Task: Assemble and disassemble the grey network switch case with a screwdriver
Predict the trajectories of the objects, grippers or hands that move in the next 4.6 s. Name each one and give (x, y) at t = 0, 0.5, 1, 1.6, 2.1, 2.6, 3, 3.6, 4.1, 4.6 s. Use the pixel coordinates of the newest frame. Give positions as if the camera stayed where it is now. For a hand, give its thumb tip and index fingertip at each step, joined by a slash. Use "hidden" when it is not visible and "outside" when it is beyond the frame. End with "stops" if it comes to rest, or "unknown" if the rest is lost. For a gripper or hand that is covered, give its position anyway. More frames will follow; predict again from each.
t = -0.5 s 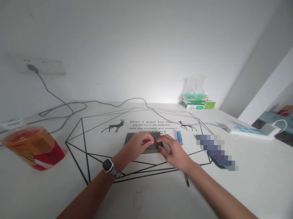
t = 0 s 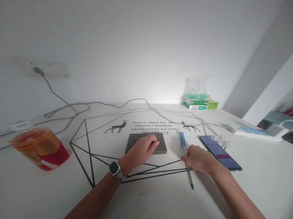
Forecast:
blue-handled screwdriver: (186, 156) (173, 151) (173, 139) (189, 137) (194, 136) (193, 136) (191, 132) (173, 116) (165, 119) (166, 120)
left hand: (158, 142)/(153, 147) (158, 141)/(154, 148) (157, 139)/(153, 146) (157, 138)/(153, 147) (155, 138)/(152, 147) (157, 139)/(154, 147) (159, 147)/(157, 150) (154, 153)/(154, 144) (155, 149)/(155, 142) (161, 140)/(158, 140)
right hand: (184, 158)/(189, 162) (170, 156)/(176, 162) (173, 140)/(178, 146) (170, 139)/(170, 142) (171, 138)/(172, 139) (171, 137)/(172, 139) (170, 136)/(172, 139) (164, 119)/(164, 123) (158, 125)/(159, 130) (158, 127)/(161, 137)

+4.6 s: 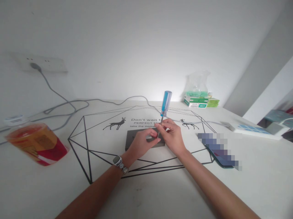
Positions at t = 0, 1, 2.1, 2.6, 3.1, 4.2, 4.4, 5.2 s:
right hand: (156, 124)/(159, 134) (156, 124)/(159, 130) (155, 126)/(160, 130) (156, 125)/(157, 128) (156, 127)/(153, 127) (156, 126)/(158, 130) (155, 126)/(159, 131) (156, 127)/(155, 128)

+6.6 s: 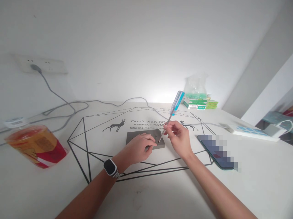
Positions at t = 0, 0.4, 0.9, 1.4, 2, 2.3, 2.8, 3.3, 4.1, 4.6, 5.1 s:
grey network switch case: (145, 141) (145, 141) (145, 140) (148, 153) (147, 157) (147, 161) (147, 163) (147, 166) (148, 166) (147, 166) (146, 163)
blue-handled screwdriver: (171, 116) (175, 120) (165, 134) (168, 133) (164, 135) (167, 124) (162, 117) (161, 117) stops
left hand: (150, 146)/(158, 148) (150, 147)/(157, 147) (149, 146)/(143, 131) (152, 142)/(145, 136) (151, 139)/(150, 136) (149, 138)/(147, 139) (150, 137)/(148, 141) (151, 139)/(148, 142) (161, 153)/(154, 140) (158, 151)/(154, 139) (154, 137)/(156, 136)
right hand: (164, 125)/(165, 127) (168, 125)/(168, 126) (162, 133)/(163, 132) (165, 134)/(166, 132) (161, 131)/(162, 133) (163, 124)/(164, 124) (158, 122)/(158, 118) (158, 125)/(157, 120) (158, 127)/(157, 127) (155, 128)/(156, 128) (156, 127)/(157, 131)

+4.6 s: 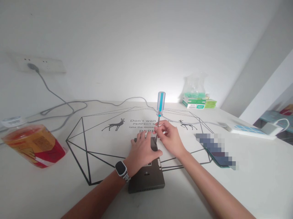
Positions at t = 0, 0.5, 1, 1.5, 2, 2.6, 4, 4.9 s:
left hand: (157, 150)/(154, 138) (154, 136)/(156, 135) (159, 136)/(161, 136) (158, 137)/(157, 142) (158, 137)/(156, 140) (156, 139)/(154, 144) (158, 139)/(156, 141) (158, 139)/(156, 141)

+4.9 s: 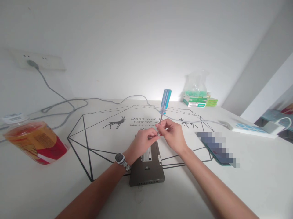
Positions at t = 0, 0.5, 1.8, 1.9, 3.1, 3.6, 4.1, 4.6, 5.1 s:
grey network switch case: (147, 159) (147, 159) (147, 159) (147, 159) (145, 152) stops
blue-handled screwdriver: (162, 114) (161, 114) (168, 114) (170, 114) (182, 129) (183, 131) (183, 131) (183, 131) (181, 131)
left hand: (159, 137)/(157, 139) (158, 136)/(156, 142) (153, 134)/(158, 136) (151, 134)/(156, 135) (157, 144)/(153, 133) (155, 141)/(153, 142) (154, 139)/(154, 142) (154, 139)/(155, 141) (141, 134)/(140, 137)
right hand: (156, 124)/(159, 129) (157, 124)/(154, 122) (161, 121)/(161, 127) (162, 121)/(161, 126) (174, 128)/(176, 130) (172, 130)/(177, 132) stops

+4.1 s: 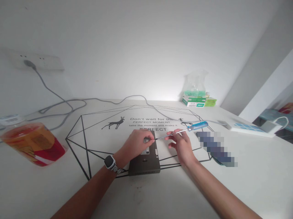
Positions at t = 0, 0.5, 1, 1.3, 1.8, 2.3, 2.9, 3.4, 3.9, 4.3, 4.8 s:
grey network switch case: (145, 152) (145, 152) (145, 152) (145, 152) (145, 152) (153, 151) (154, 151) (156, 139) (148, 149) (156, 147) (159, 147)
blue-handled screwdriver: (182, 131) (182, 131) (179, 131) (174, 133) (174, 136) (175, 151) stops
left hand: (153, 139)/(153, 142) (153, 139)/(154, 141) (140, 134)/(139, 138) (128, 139)/(126, 141) (138, 134)/(135, 138) (144, 137)/(142, 137) (149, 133)/(145, 137) (143, 121)/(146, 126) (148, 124)/(151, 132) (149, 125)/(147, 120) (147, 124)/(146, 119)
right hand: (172, 131)/(176, 131) (172, 131)/(176, 131) (170, 131)/(174, 131) (165, 132)/(169, 132) (166, 130)/(167, 134) (173, 145)/(174, 142) (158, 143)/(161, 144) (162, 139)/(164, 127) (165, 149)/(161, 142) (166, 132)/(166, 131) (166, 132)/(164, 128)

